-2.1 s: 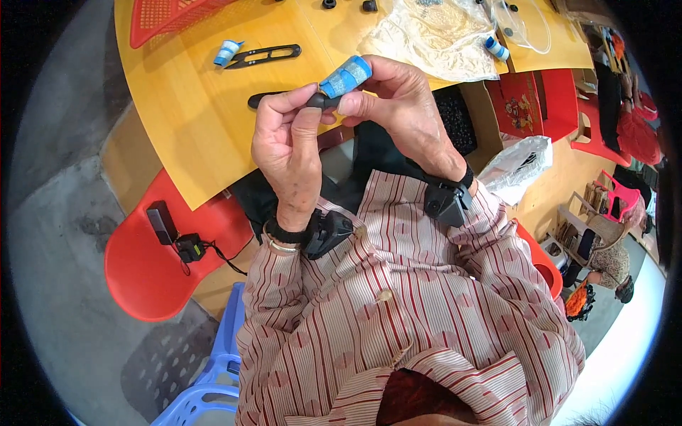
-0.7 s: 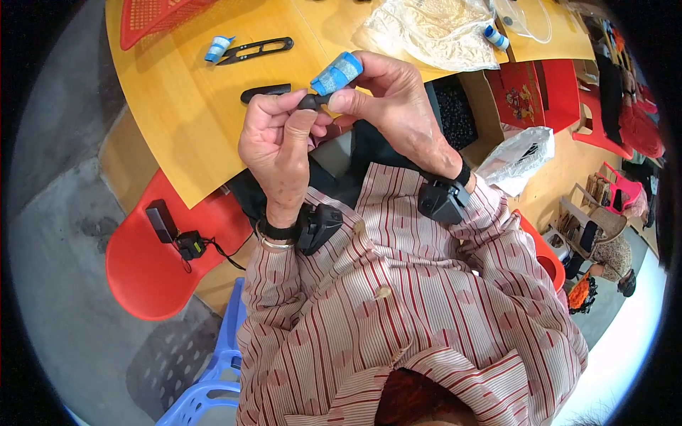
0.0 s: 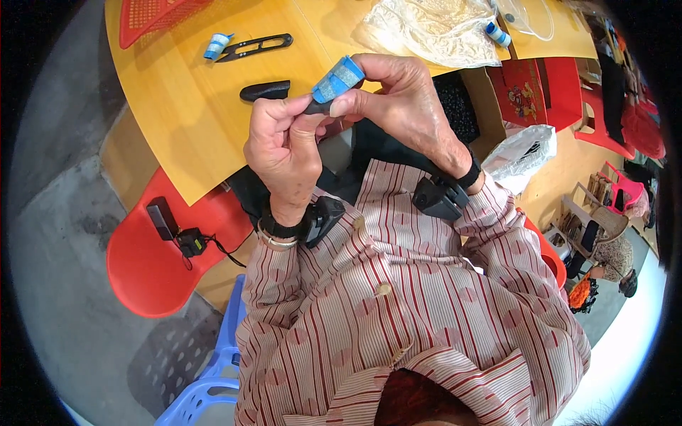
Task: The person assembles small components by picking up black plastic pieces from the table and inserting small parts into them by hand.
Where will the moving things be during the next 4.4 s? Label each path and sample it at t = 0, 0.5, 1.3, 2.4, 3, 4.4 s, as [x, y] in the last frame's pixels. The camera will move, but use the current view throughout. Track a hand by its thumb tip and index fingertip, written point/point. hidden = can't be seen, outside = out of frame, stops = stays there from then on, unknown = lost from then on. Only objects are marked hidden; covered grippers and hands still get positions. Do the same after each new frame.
small round black plastic piece: [318, 108] [320, 118] [329, 118] [321, 106] [323, 108] [331, 119]
left hand: [313, 109]/[304, 101] [317, 119]/[305, 115] [321, 124]/[315, 115] [314, 116]/[315, 100] [325, 119]/[321, 103] [325, 121]/[320, 112]
right hand: [330, 101]/[329, 95] [331, 110]/[331, 105] [335, 111]/[328, 111] [329, 101]/[326, 104] [324, 103]/[326, 107] [336, 116]/[330, 115]

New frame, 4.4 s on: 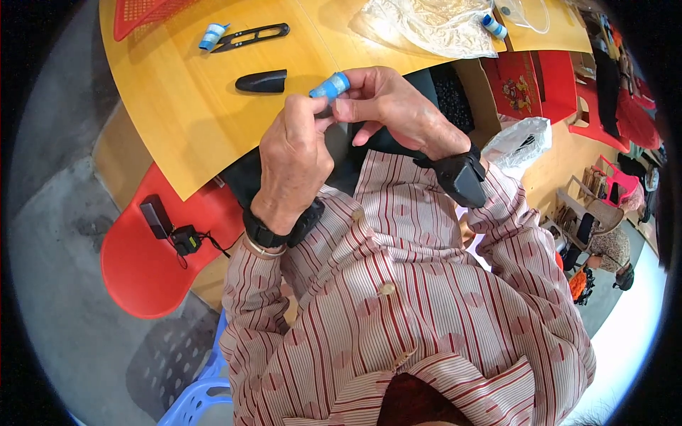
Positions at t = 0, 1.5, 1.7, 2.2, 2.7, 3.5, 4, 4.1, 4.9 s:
left hand: [319, 112]/[314, 102] [336, 116]/[327, 104] [332, 112]/[322, 100] [329, 104]/[319, 96] [329, 110]/[320, 94] [301, 122]/[315, 109] [307, 118]/[316, 106] [307, 121]/[317, 108] [328, 146]/[303, 81]
right hand: [331, 107]/[324, 106] [349, 105]/[323, 115] [349, 96]/[321, 114] [345, 85]/[320, 111] [339, 93]/[315, 103] [313, 143]/[325, 102] [311, 138]/[328, 104] [311, 145]/[327, 108] [312, 136]/[327, 105]

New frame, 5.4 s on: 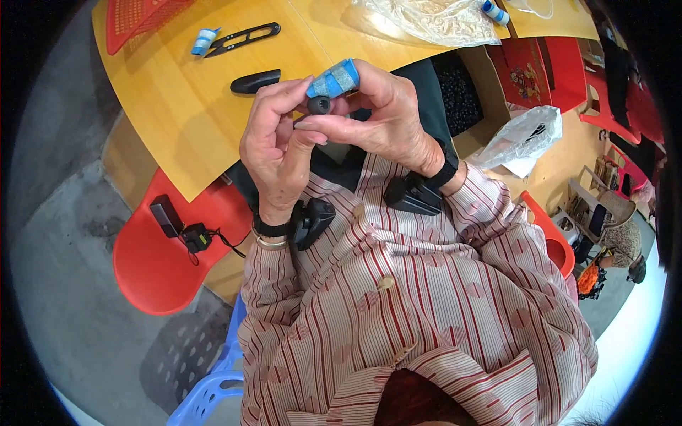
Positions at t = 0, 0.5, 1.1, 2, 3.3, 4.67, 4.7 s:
small round black plastic piece: [320, 105] [318, 83] [317, 82] [323, 97] [313, 77] [304, 115] [305, 114]
left hand: [332, 129]/[307, 82] [321, 99]/[312, 74] [309, 92]/[305, 78] [319, 105]/[314, 93] [312, 83]/[307, 72] [296, 122]/[299, 108] [295, 124]/[299, 109]
right hand: [310, 131]/[318, 97] [336, 66]/[307, 88] [341, 66]/[311, 86] [329, 78]/[324, 72] [319, 57]/[311, 45] [306, 99]/[300, 86] [305, 100]/[300, 86]

